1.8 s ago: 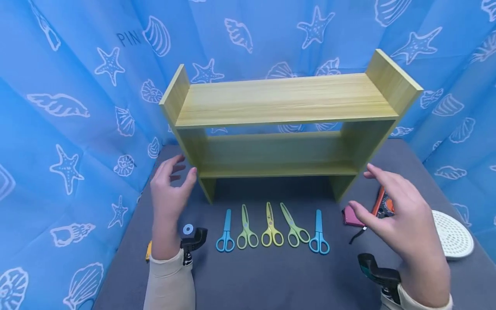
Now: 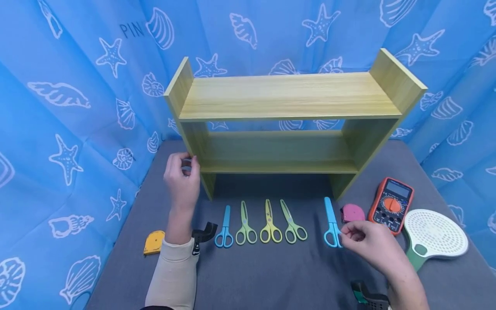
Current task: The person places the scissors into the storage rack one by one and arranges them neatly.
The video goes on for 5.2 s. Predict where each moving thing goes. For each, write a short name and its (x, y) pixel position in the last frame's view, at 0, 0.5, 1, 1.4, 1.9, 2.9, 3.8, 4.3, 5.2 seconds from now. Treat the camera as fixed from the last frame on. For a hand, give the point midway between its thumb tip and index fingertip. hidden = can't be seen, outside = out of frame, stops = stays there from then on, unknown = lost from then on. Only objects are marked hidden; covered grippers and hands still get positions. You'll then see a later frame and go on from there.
blue scissors: (333, 226) (355, 194) (330, 106) (260, 78) (204, 91) (197, 98) stops
right hand: (346, 239) (372, 208) (348, 123) (278, 91) (224, 102) (245, 107) (328, 198) (310, 217) (311, 233)

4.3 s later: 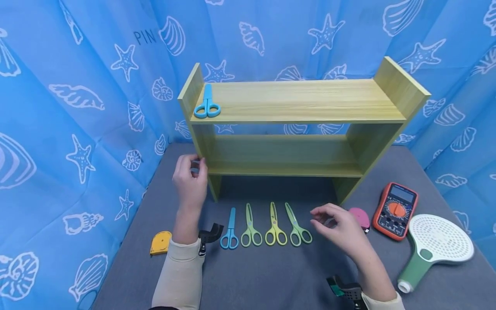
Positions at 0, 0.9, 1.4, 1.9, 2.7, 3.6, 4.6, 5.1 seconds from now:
light green scissors: (296, 226) (301, 228) (320, 222) (356, 196) (343, 84) (237, 100) stops
right hand: (316, 219) (317, 236) (338, 231) (377, 206) (361, 98) (254, 104) (320, 122) (343, 167)

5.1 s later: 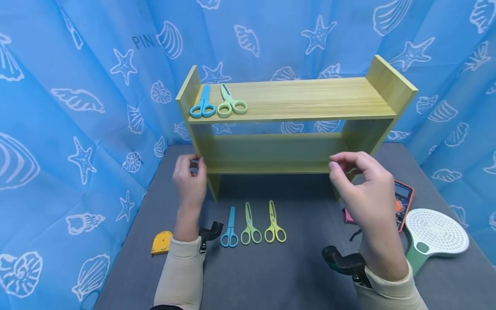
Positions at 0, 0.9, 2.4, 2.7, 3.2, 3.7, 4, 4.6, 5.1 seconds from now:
yellow scissors: (274, 225) (274, 225) (330, 204) (361, 186) (349, 113) (280, 88) (260, 98) stops
right hand: (336, 162) (290, 228) (350, 216) (384, 200) (373, 128) (301, 95) (281, 102) (306, 98) (341, 133)

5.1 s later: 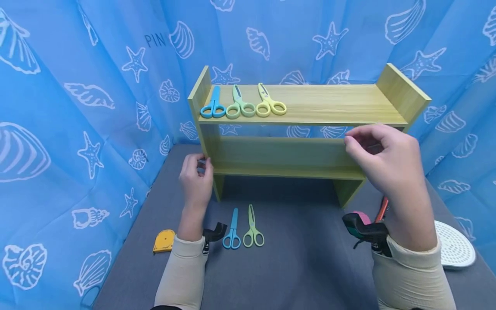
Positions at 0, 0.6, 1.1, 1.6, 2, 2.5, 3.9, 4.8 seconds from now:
light green scissors: (253, 228) (253, 228) (253, 228) (253, 228) (264, 227) (295, 221) (336, 105) (300, 102)
right hand: (352, 138) (305, 208) (269, 232) (268, 239) (279, 237) (311, 233) (358, 116) (318, 106)

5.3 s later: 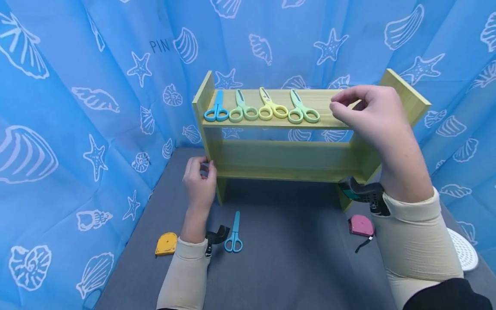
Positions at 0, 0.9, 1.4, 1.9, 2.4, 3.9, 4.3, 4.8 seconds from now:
blue scissors: (235, 233) (235, 233) (235, 233) (235, 233) (235, 233) (278, 237) (308, 237) (350, 206)
right hand: (338, 104) (364, 182) (318, 212) (277, 232) (247, 241) (292, 248) (323, 248) (367, 221)

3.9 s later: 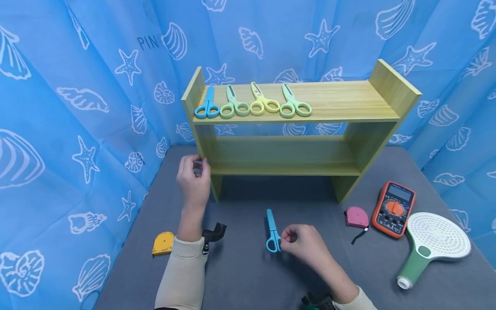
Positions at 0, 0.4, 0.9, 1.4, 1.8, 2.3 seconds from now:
blue scissors: (274, 232) (303, 231) (343, 200) (362, 145) (338, 99) (320, 100)
right hand: (288, 242) (319, 242) (361, 214) (383, 158) (360, 108) (336, 103)

